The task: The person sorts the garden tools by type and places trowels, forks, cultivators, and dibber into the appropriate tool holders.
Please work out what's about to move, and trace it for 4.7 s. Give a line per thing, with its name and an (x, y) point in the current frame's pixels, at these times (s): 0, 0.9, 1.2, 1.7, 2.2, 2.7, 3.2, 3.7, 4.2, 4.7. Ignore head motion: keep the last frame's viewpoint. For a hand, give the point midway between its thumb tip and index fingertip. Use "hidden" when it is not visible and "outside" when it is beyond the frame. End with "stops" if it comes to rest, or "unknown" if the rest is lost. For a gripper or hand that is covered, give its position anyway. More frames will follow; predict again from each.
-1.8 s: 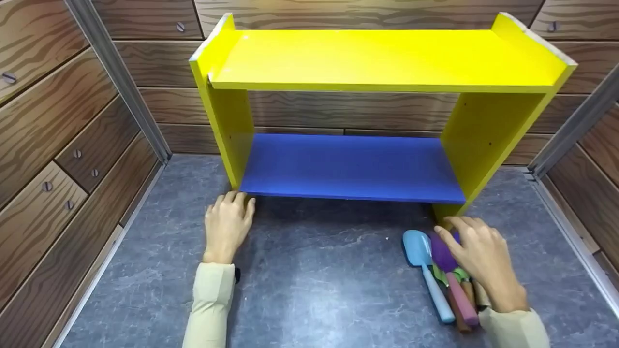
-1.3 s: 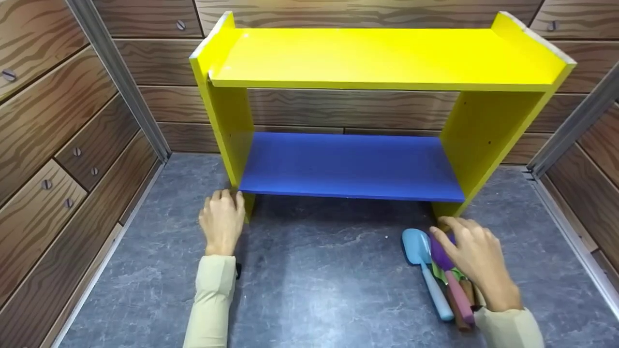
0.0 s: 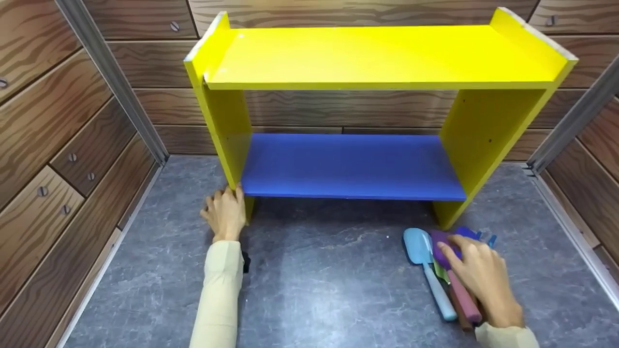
purple shovel with pink handle: (450, 270) (450, 270) (450, 270) (450, 270) (451, 269) (449, 268) (442, 261) (436, 255) (435, 251) (430, 247)
right hand: (448, 242) (461, 279) (462, 289) (462, 295) (465, 291) (466, 286) (460, 280) (456, 276) (454, 275) (448, 269)

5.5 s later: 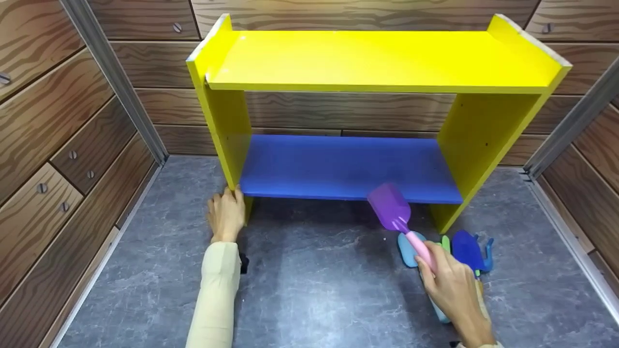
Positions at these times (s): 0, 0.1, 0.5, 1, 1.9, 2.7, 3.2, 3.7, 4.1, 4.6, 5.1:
purple shovel with pink handle: (404, 229) (403, 228) (393, 224) (386, 217) (379, 199) (367, 188) (357, 177) (348, 164) (343, 155) (344, 143) (337, 139)
right hand: (426, 253) (426, 252) (416, 246) (410, 240) (403, 223) (391, 212) (382, 202) (374, 191) (369, 181) (368, 171) (366, 167)

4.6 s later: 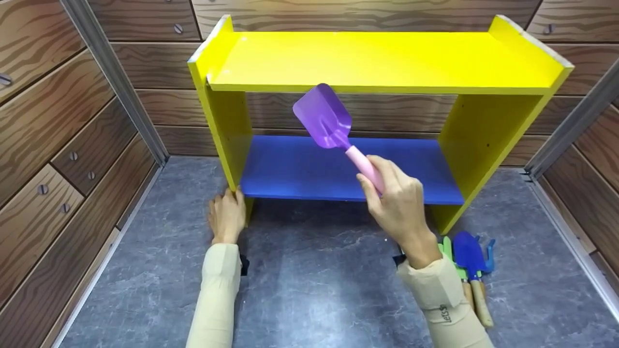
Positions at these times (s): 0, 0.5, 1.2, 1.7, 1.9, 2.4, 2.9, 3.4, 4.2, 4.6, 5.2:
purple shovel with pink handle: (345, 144) (339, 140) (325, 113) (309, 92) (311, 85) (296, 76) (280, 62) (266, 52) (260, 50) stops
right hand: (370, 172) (367, 168) (359, 147) (346, 116) (335, 109) (316, 97) (283, 91) (273, 78) (271, 77) (290, 91) (310, 112)

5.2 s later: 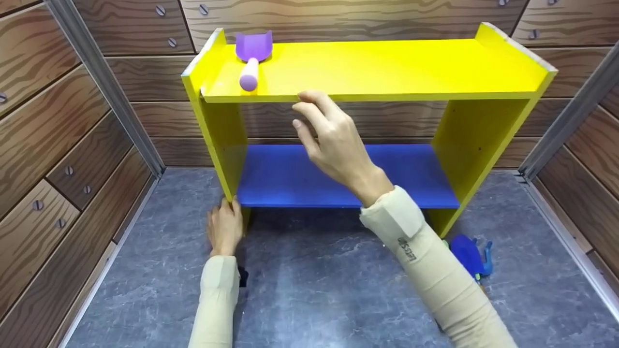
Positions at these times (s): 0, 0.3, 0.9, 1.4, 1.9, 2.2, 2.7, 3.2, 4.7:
right hand: (303, 122) (318, 133) (343, 142) (366, 147) (385, 167) (401, 181) (409, 192) (425, 210) (463, 246)

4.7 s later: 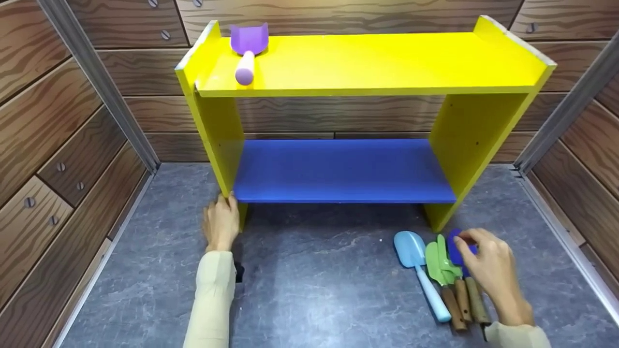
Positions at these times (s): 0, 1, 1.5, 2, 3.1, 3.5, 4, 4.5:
dark blue trowel with wooden handle: (466, 271) (466, 271) (466, 270) hidden (466, 261) (464, 257) (460, 249) (450, 242)
right hand: (460, 240) (475, 282) (476, 288) unknown

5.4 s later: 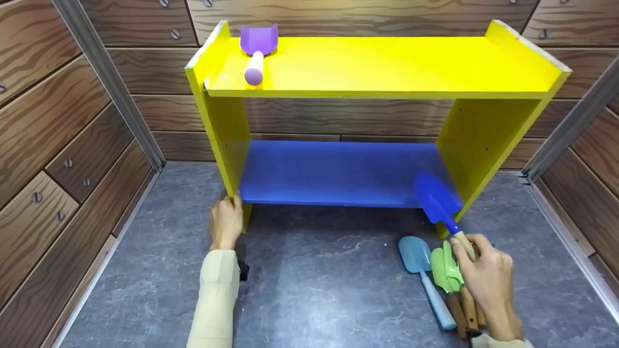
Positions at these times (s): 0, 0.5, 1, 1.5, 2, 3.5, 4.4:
dark blue trowel with wooden handle: (452, 226) (449, 217) (442, 204) (436, 191) (431, 179) (419, 155) (409, 114)
right hand: (461, 242) (459, 233) (450, 220) (446, 209) (441, 198) (430, 175) (440, 142)

